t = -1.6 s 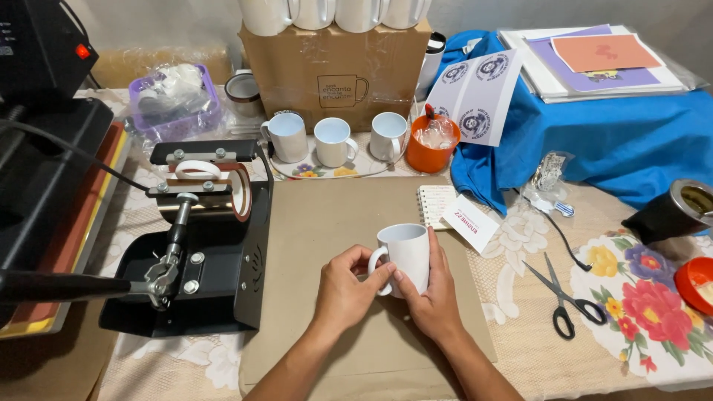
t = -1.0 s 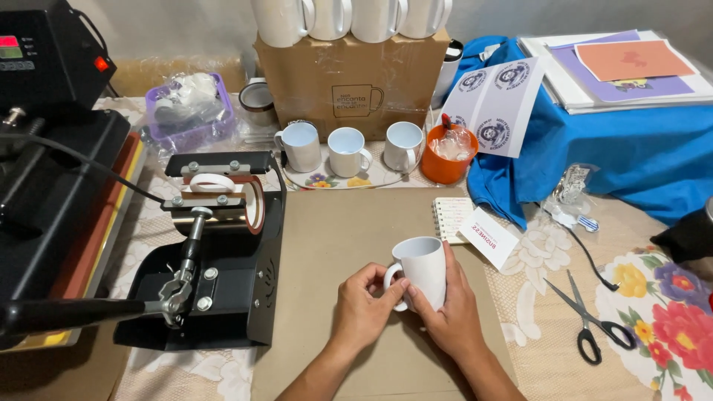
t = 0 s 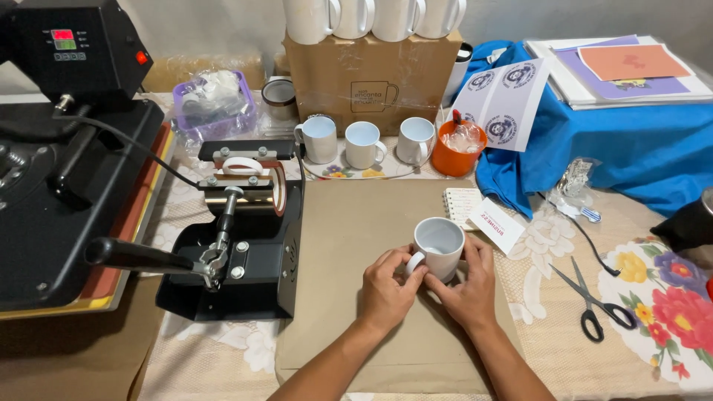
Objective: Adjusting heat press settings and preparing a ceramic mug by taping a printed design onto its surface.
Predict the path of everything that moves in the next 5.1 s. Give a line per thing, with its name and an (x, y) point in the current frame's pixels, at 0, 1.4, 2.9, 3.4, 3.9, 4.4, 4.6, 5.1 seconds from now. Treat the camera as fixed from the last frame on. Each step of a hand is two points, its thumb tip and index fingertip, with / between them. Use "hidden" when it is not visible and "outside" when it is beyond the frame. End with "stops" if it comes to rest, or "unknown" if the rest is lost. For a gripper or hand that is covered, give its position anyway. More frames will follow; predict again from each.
white ceramic mug: (438, 247) (440, 249) (434, 257) (432, 256) (432, 255) (432, 255) (429, 255) (419, 264)
white printed transfer paper strip: (442, 265) (446, 261) (439, 264) (437, 263) (437, 261) (437, 261) (433, 259) (422, 265)
left hand: (422, 269)/(415, 268) (428, 267)/(415, 267) (416, 268)/(407, 271) (413, 267)/(404, 267) (414, 261)/(406, 263) (414, 263)/(407, 262) (411, 260)/(405, 258) (402, 260)/(393, 270)
right hand: (425, 273)/(457, 231) (428, 272)/(464, 240) (428, 281)/(457, 245) (428, 282)/(457, 243) (429, 281)/(455, 242) (429, 282)/(454, 241) (434, 280)/(450, 242) (437, 272)/(439, 252)

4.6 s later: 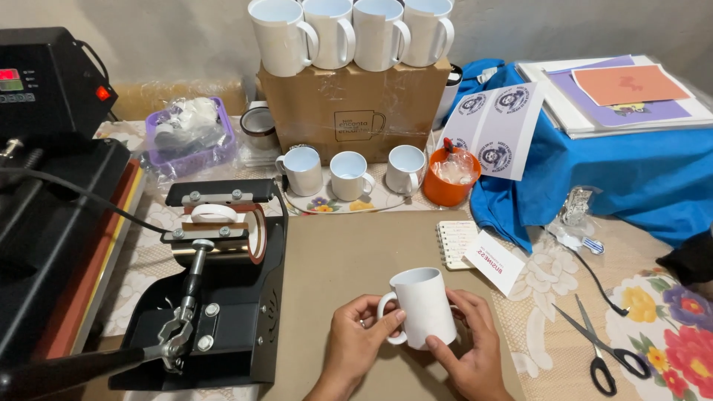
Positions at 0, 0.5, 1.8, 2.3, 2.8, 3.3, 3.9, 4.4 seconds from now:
white ceramic mug: (423, 307) (413, 317) (413, 311) (412, 310) (418, 307) (417, 300) (436, 299) (426, 309)
white printed transfer paper strip: (428, 313) (417, 318) (417, 311) (416, 312) (423, 312) (423, 307) (447, 317) (443, 328)
left hand: (403, 314)/(396, 311) (393, 313)/(385, 326) (391, 310)/(384, 315) (393, 309)/(382, 317) (403, 313)/(391, 323) (404, 312)/(390, 324) (423, 327)/(409, 338) (410, 337)/(407, 324)
right hand: (430, 337)/(446, 292) (432, 327)/(433, 301) (420, 348)/(418, 317) (419, 348)/(423, 317) (429, 323)/(441, 301) (421, 313)/(440, 280) (429, 324)/(456, 286) (419, 334)/(448, 288)

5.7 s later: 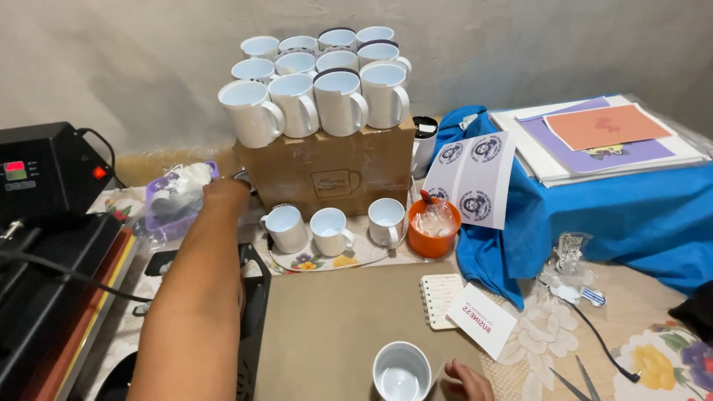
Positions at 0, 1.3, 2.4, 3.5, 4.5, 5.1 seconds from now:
roll of brown heat tape: (244, 182) outside outside outside outside outside
left hand: (236, 204)/(245, 197) outside outside outside outside outside
right hand: (433, 400)/(457, 362) outside/(371, 384) outside outside outside outside

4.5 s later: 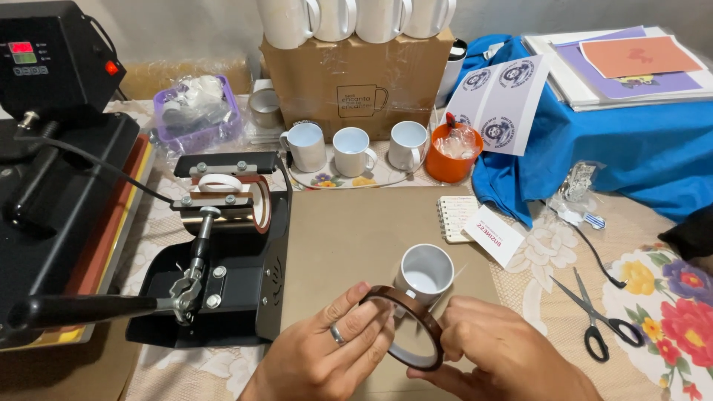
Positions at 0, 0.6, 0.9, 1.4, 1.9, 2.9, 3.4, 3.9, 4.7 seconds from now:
roll of brown heat tape: (402, 329) (409, 335) (404, 328) (405, 333) (391, 308) (411, 331) (385, 303) (363, 300) (354, 292)
left hand: (382, 341)/(391, 323) (387, 345)/(392, 329) (385, 339)/(393, 324) (385, 340)/(390, 332) (376, 334)/(386, 324) (387, 348)/(390, 343) (412, 342)/(381, 340) (404, 315)/(375, 344) (377, 300)/(373, 330)
right hand: (409, 373)/(457, 359) (412, 377)/(425, 338) (413, 376)/(457, 351) (472, 355)/(429, 326) (462, 305)/(460, 300) (438, 314)/(441, 306) (468, 273)/(478, 285) (457, 290)/(467, 293) (404, 264)/(402, 274)

